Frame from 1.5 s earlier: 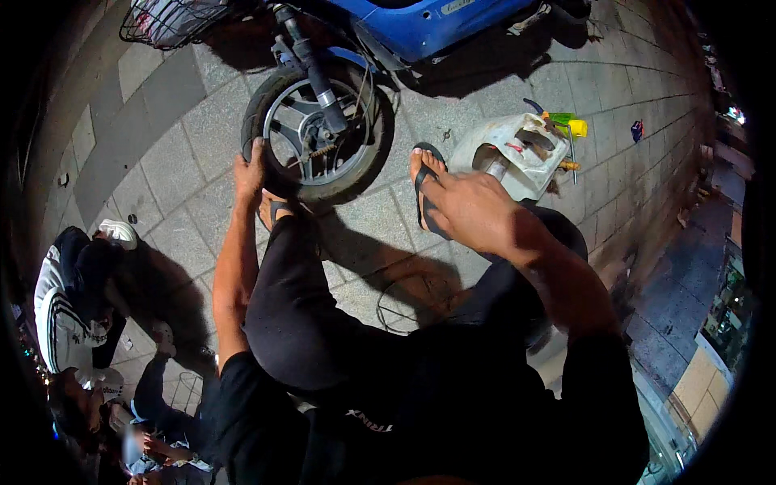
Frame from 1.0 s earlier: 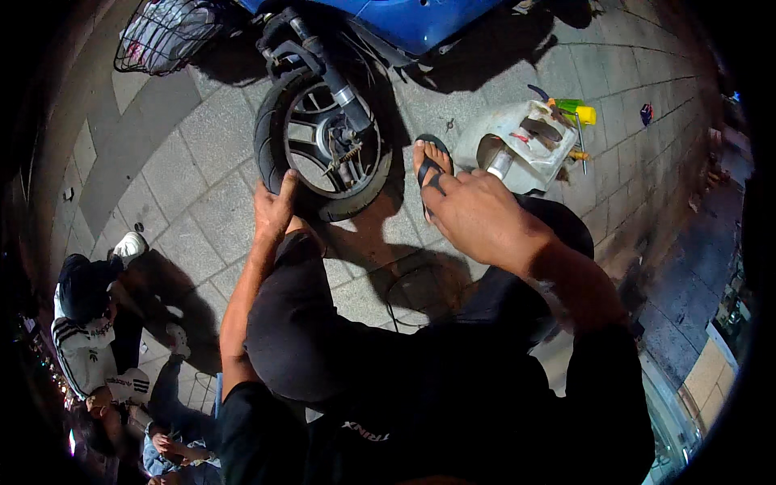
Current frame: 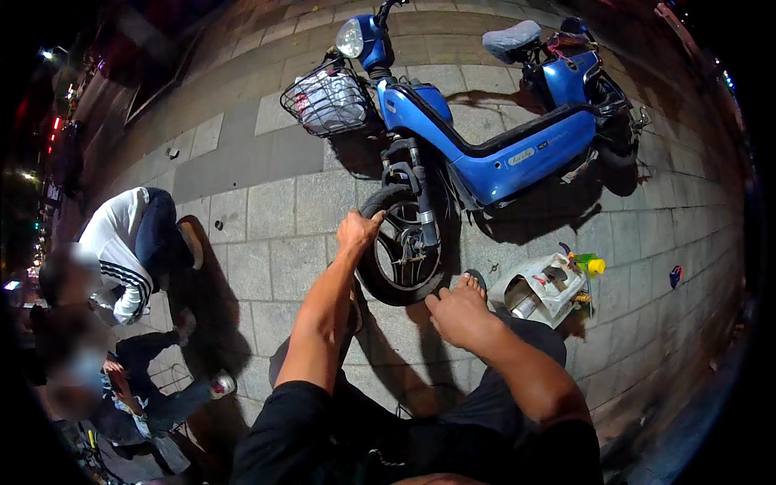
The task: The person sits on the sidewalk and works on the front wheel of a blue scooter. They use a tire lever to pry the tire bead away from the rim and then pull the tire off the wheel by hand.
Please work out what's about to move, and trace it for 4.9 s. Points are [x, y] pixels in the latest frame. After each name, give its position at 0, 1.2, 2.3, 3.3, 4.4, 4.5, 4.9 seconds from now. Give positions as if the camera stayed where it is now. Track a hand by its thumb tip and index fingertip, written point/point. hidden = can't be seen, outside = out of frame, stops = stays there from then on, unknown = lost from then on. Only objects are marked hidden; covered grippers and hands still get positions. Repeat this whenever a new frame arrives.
scooter front wheel with black tire: [401, 245] [393, 245] [410, 264] [404, 245] stops
long dark flat tire lever: hidden hidden [695, 364] [419, 267] [374, 222] [382, 219] [433, 235]
left hand: [385, 211]/[360, 219] [363, 231]/[346, 223] [384, 305]/[378, 294] [378, 248]/[367, 244] stops
right hand: [445, 314]/[442, 304] [518, 255]/[522, 250] [642, 381]/[615, 370] [437, 292]/[450, 285] [390, 215]/[395, 211] [403, 216]/[409, 212] [464, 251]/[465, 234]

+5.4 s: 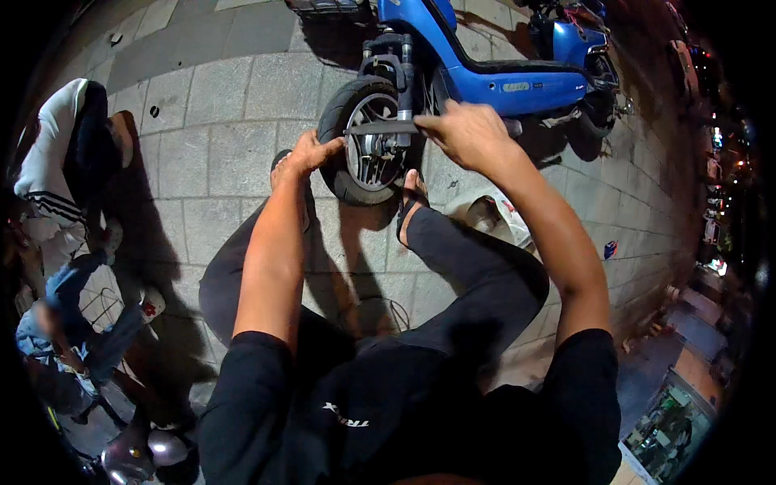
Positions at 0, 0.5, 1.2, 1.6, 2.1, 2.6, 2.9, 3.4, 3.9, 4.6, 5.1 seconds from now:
long dark flat tire lever: [394, 126] [392, 140] [396, 154] [385, 135] [392, 145] [375, 127] [387, 147] [379, 152] [374, 152] [375, 153] [398, 161]
left hand: [341, 143]/[326, 136] [346, 144]/[331, 137] [376, 90]/[346, 90] [369, 88]/[338, 88] [328, 170]/[300, 154] [347, 185]/[326, 179] [335, 181]/[317, 163] [336, 184]/[324, 171] [338, 183]/[322, 175] [335, 182]/[319, 177] [325, 166]/[314, 165]
right hand: [432, 136]/[422, 122] [422, 163]/[429, 141] [425, 185]/[422, 159] [411, 160]/[412, 147] [422, 163]/[419, 145] [411, 147]/[408, 142] [416, 169]/[420, 157] [410, 174]/[414, 162] [408, 180]/[407, 170] [398, 178]/[405, 172] [539, 170]/[527, 165]

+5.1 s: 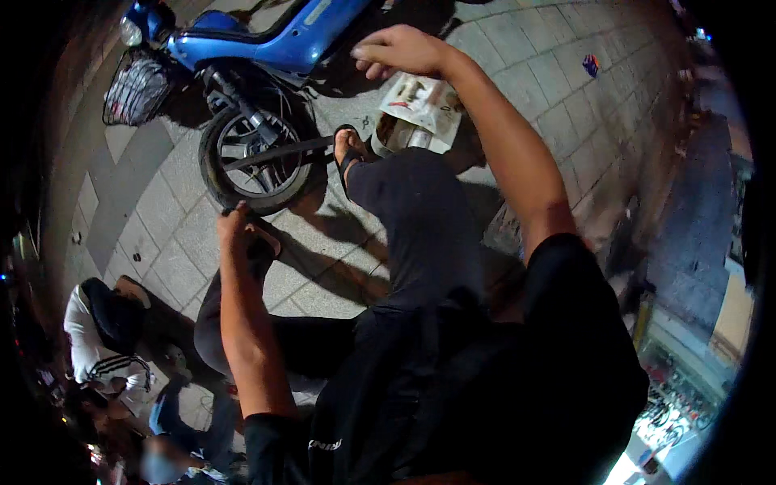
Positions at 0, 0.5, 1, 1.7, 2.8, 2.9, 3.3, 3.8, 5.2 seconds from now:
scooter front wheel with black tire: [256, 158] [247, 169] [249, 161] [250, 157] [263, 158] stops
shorter steel tire lever: hidden hidden hidden hidden [278, 118] [248, 122] [214, 135] [206, 135] [214, 142]
left hand: [245, 202]/[242, 207] [186, 255]/[178, 246] [247, 231]/[235, 213] [249, 225]/[238, 215] [217, 155]/[210, 172] [219, 149]/[213, 165] [222, 147]/[218, 161] [223, 151]/[223, 164] [223, 156]/[225, 156]
right hand: [356, 54]/[356, 60] [382, 141]/[383, 135] [414, 133]/[417, 125] [411, 129]/[410, 119] [287, 124]/[297, 106] [252, 126]/[262, 111] [217, 128]/[223, 113] [206, 135]/[209, 130] [211, 134]/[210, 128]

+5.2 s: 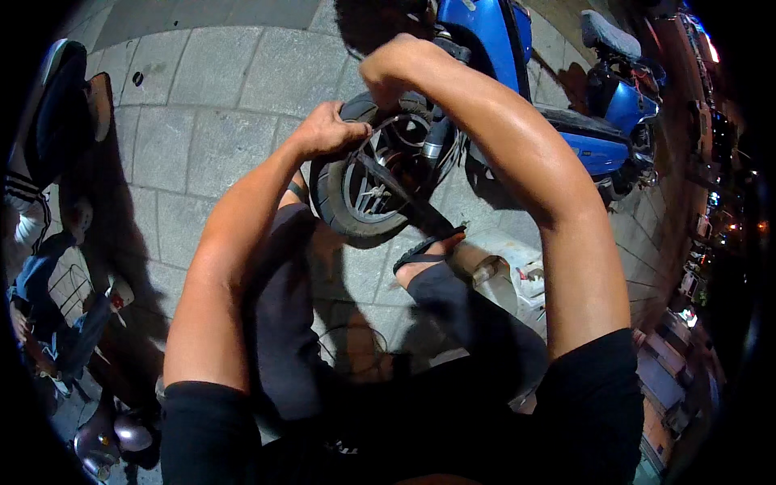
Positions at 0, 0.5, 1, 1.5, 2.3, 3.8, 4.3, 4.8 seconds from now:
shorter steel tire lever: [383, 113] [391, 122] [396, 159] [376, 160] [419, 107] [413, 117] [407, 106] [398, 96]
left hand: [368, 132]/[360, 126] [361, 127]/[351, 124] [374, 147]/[363, 129] [353, 100]/[353, 111] [387, 116]/[359, 104] [377, 124]/[359, 115] stops
right hand: [396, 105]/[394, 92] [407, 142]/[404, 132] [392, 172]/[408, 163] [364, 167]/[384, 163] [428, 109]/[425, 101] [426, 132]/[425, 118] [422, 107]/[422, 102] [403, 95]/[413, 91]

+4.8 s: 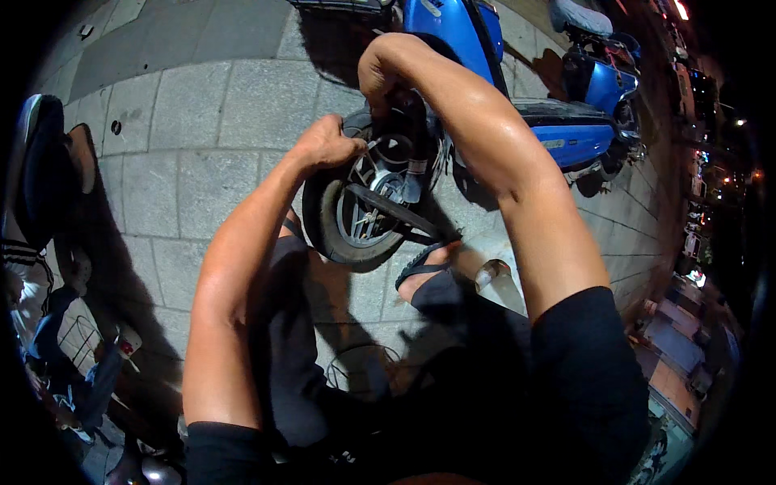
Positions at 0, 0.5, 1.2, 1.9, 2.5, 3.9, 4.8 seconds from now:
shorter steel tire lever: [380, 118] [391, 140] [374, 177] [416, 124] [394, 110] [392, 114] [412, 153]
left hand: [360, 147]/[343, 140] [366, 147]/[342, 134] [334, 127]/[345, 137] [372, 131]/[353, 134] stops
right hand: [384, 117]/[394, 109] [397, 149]/[398, 137] [363, 191]/[387, 172] [429, 126]/[427, 121] [402, 109]/[408, 103] [405, 110]/[412, 105] [407, 163]/[407, 142]

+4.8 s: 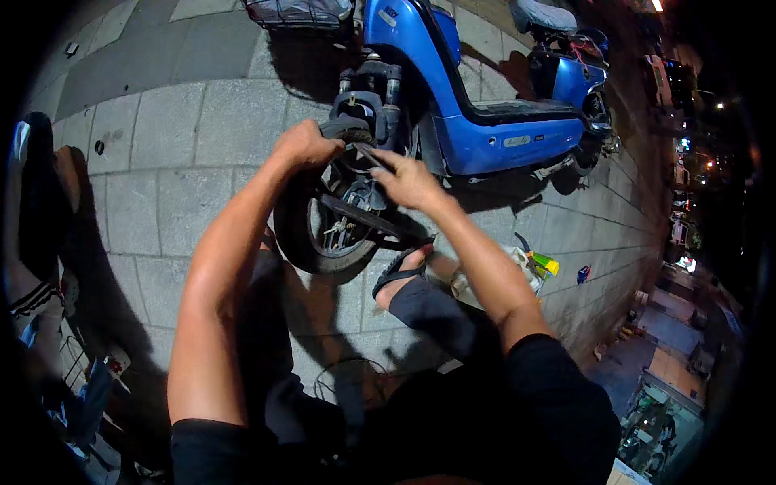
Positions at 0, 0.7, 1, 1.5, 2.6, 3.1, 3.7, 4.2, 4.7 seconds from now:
shorter steel tire lever: [380, 162] [355, 128] [366, 139] [363, 142] [356, 176] [373, 197] [339, 237] [316, 221] [319, 235]
left hand: [340, 146]/[312, 141] [341, 147]/[312, 142] [348, 140]/[315, 141] [339, 122]/[310, 144] [305, 110]/[309, 124] [296, 195]/[281, 181] [307, 232]/[287, 217] [311, 230]/[304, 221] [314, 232]/[308, 222]
right hand: [375, 172]/[375, 153] [366, 123]/[367, 122] [381, 142]/[376, 134] [374, 148]/[366, 140] [347, 185]/[364, 165] [367, 211]/[378, 191] [357, 248]/[352, 230] [332, 212]/[338, 207] [336, 237]/[340, 229]

